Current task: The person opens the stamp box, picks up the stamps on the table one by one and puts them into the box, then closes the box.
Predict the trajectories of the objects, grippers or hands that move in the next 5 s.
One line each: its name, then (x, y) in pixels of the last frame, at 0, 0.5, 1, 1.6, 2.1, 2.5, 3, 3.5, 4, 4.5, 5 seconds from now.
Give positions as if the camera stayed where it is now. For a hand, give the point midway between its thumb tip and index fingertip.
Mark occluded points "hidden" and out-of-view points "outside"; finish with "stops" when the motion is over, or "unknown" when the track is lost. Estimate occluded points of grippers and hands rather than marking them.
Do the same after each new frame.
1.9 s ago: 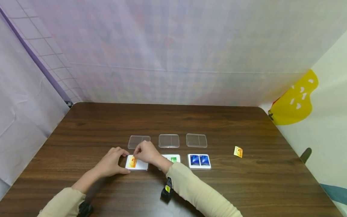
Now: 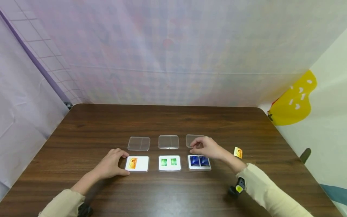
yellow and orange stamp: (238, 153) (238, 153) (238, 153) (238, 153) (238, 153) (238, 155) (236, 154) (228, 150) (208, 147) (179, 147) (154, 157)
right hand: (195, 148) (229, 148) (242, 148) (243, 151) (244, 151) (245, 150) (244, 149) (237, 146) (217, 142) (188, 143) (164, 151)

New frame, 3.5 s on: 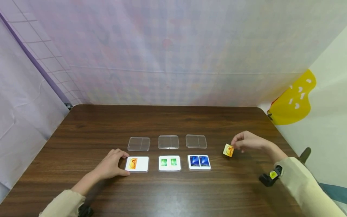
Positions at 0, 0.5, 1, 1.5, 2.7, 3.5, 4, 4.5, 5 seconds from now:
yellow and orange stamp: (228, 150) (208, 147) (179, 147) (154, 157) (143, 163) stops
right hand: (236, 145) (216, 142) (188, 143) (164, 151) (152, 156) (151, 156) (153, 148) (152, 142) (152, 143)

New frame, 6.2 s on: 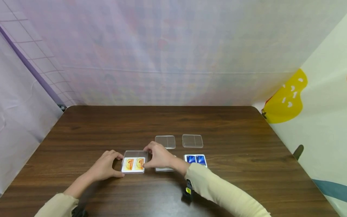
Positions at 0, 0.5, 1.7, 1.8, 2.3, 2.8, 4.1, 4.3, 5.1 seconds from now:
clear plastic lid: (135, 159) (132, 164) (126, 162) stops
clear plastic lid: (165, 142) (165, 142) (165, 142) (165, 142) (165, 142) (164, 142) (166, 156) (165, 159) (164, 162)
left hand: (131, 166) (131, 166) (129, 165) (131, 165) (153, 160) (158, 163) stops
right hand: (149, 157) (148, 163) (151, 157) (156, 152) (175, 140) (176, 140) (180, 155) (180, 158) (179, 161)

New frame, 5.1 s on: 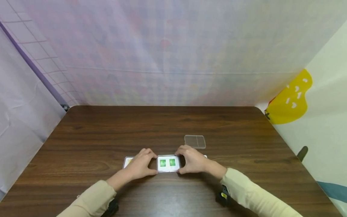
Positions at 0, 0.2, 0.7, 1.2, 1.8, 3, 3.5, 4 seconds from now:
clear plastic lid: (195, 142) (195, 142) (195, 142) (195, 142) (195, 141) (201, 147) (201, 159) (198, 161)
left hand: (163, 163) (163, 163) (162, 163) (178, 159) (190, 161) stops
right hand: (181, 162) (181, 162) (182, 158) (199, 142) (206, 140) (212, 147) (213, 156) (210, 161)

